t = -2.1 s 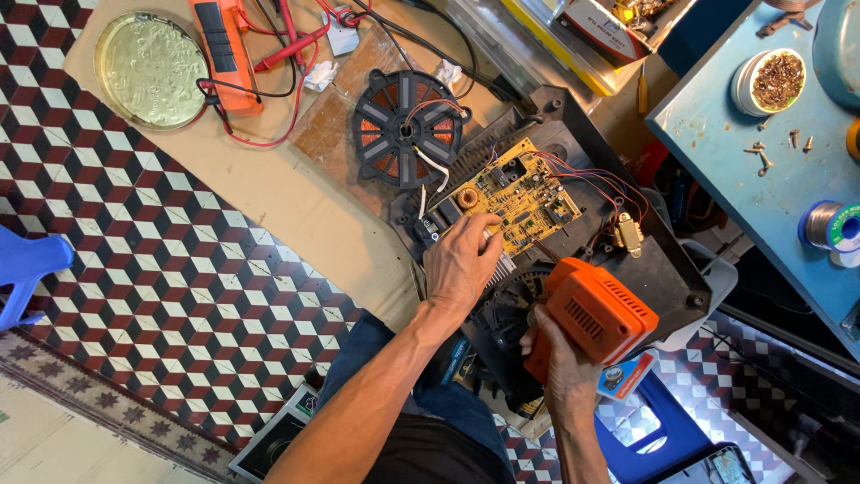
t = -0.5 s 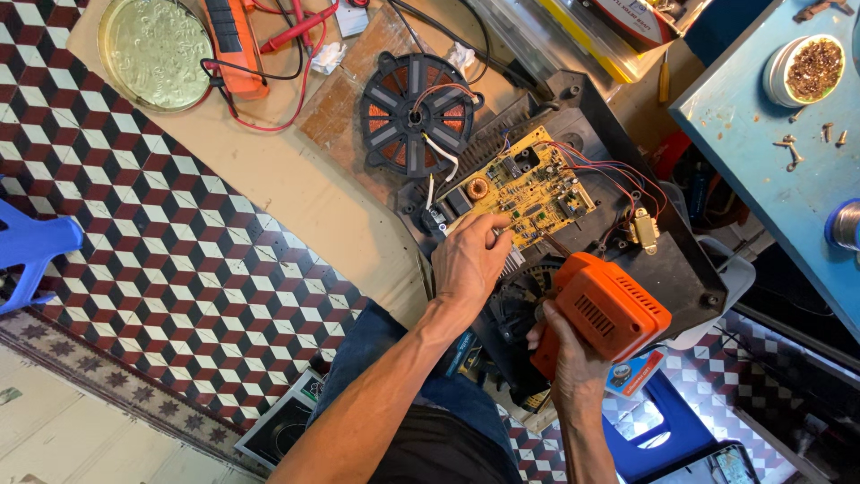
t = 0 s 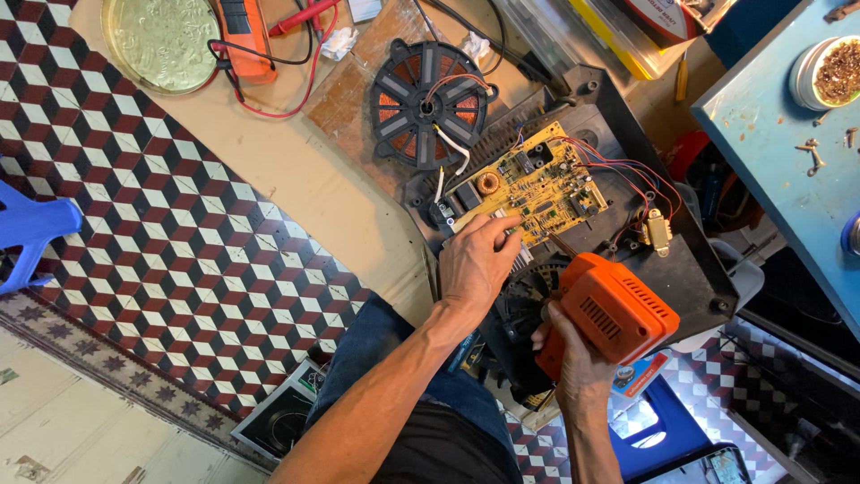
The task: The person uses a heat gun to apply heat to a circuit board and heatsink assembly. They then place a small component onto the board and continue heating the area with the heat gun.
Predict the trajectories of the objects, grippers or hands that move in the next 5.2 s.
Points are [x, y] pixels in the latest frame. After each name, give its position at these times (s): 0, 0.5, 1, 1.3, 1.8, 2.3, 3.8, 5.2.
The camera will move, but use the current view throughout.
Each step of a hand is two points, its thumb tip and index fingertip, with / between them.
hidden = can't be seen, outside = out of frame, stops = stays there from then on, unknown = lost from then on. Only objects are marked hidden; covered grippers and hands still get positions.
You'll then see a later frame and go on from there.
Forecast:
orange soldering gun: [610, 311] [610, 307] [676, 355] [812, 426] [741, 473] outside outside outside
blue spool of solder wire: [853, 235] [853, 235] [853, 235] [853, 235] [853, 235] [853, 235] [853, 235] [676, 105]
left hand: [519, 236]/[515, 221] [525, 236]/[523, 218] [536, 237]/[532, 216] [512, 249]/[513, 225] [400, 137]/[396, 122] [572, 138]/[586, 123] outside [796, 77]/[762, 89]
right hand: [554, 309]/[557, 302] [553, 306]/[556, 300] [613, 342]/[633, 328] [748, 390]/[769, 382] [688, 395]/[700, 388] [780, 440]/[781, 435] outside outside/[846, 258]

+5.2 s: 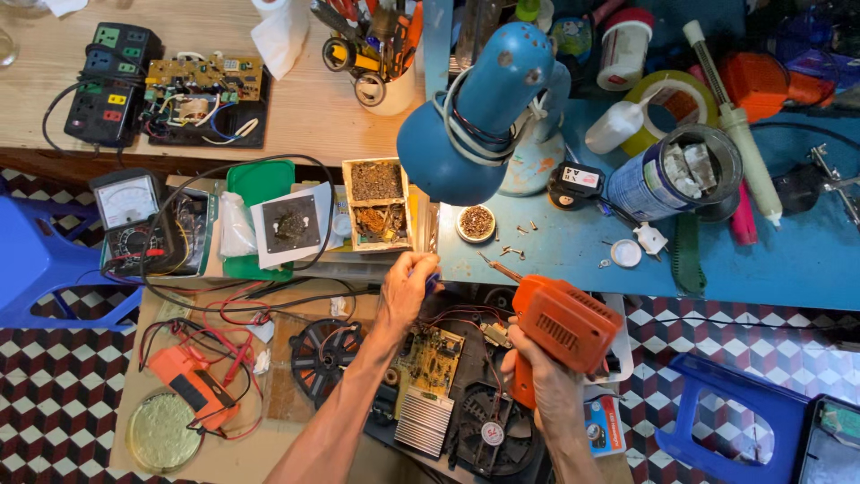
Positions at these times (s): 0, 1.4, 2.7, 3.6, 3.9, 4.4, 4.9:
orange soldering gun: [562, 325] [552, 305] [552, 302] [550, 300] [551, 301] [687, 401] [650, 367]
blue spool of solder wire: [431, 281] [442, 266] [441, 264] [443, 266] [444, 266] [504, 254] [566, 242]
left hand: [433, 262]/[438, 264] [454, 250]/[458, 253] [451, 248]/[459, 250] [452, 248]/[460, 250] [454, 249]/[462, 252] [568, 267]/[587, 234] [522, 302]/[516, 267]
right hand: [517, 334]/[518, 322] [503, 313]/[506, 302] [502, 311]/[505, 300] [502, 310]/[504, 300] [502, 310]/[504, 301] [621, 380]/[626, 371] [583, 358]/[587, 344]

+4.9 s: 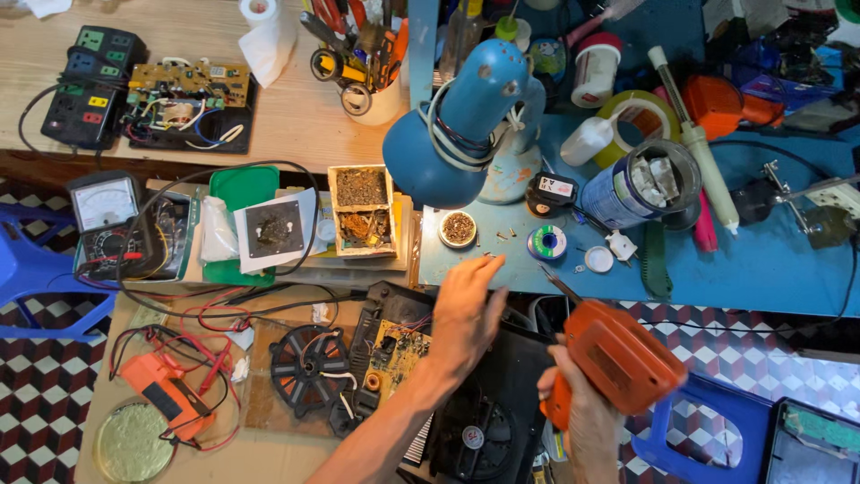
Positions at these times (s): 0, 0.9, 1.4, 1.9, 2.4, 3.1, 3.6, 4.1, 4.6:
orange soldering gun: [618, 358] [503, 301] [516, 311] [473, 406] [486, 407] [491, 406] [482, 402] stops
left hand: [501, 297]/[496, 263] [351, 435]/[344, 408] [379, 432]/[376, 418] [390, 399]/[387, 386] [399, 396]/[393, 387] [405, 398]/[400, 392] [408, 404]/[395, 392] stops
right hand: [558, 351]/[561, 339] [466, 316]/[480, 306] [474, 328]/[484, 314] [445, 425]/[450, 407] [457, 429]/[463, 422] [463, 434]/[470, 433] [455, 428]/[461, 422] [452, 428]/[459, 417] [452, 427]/[457, 414]

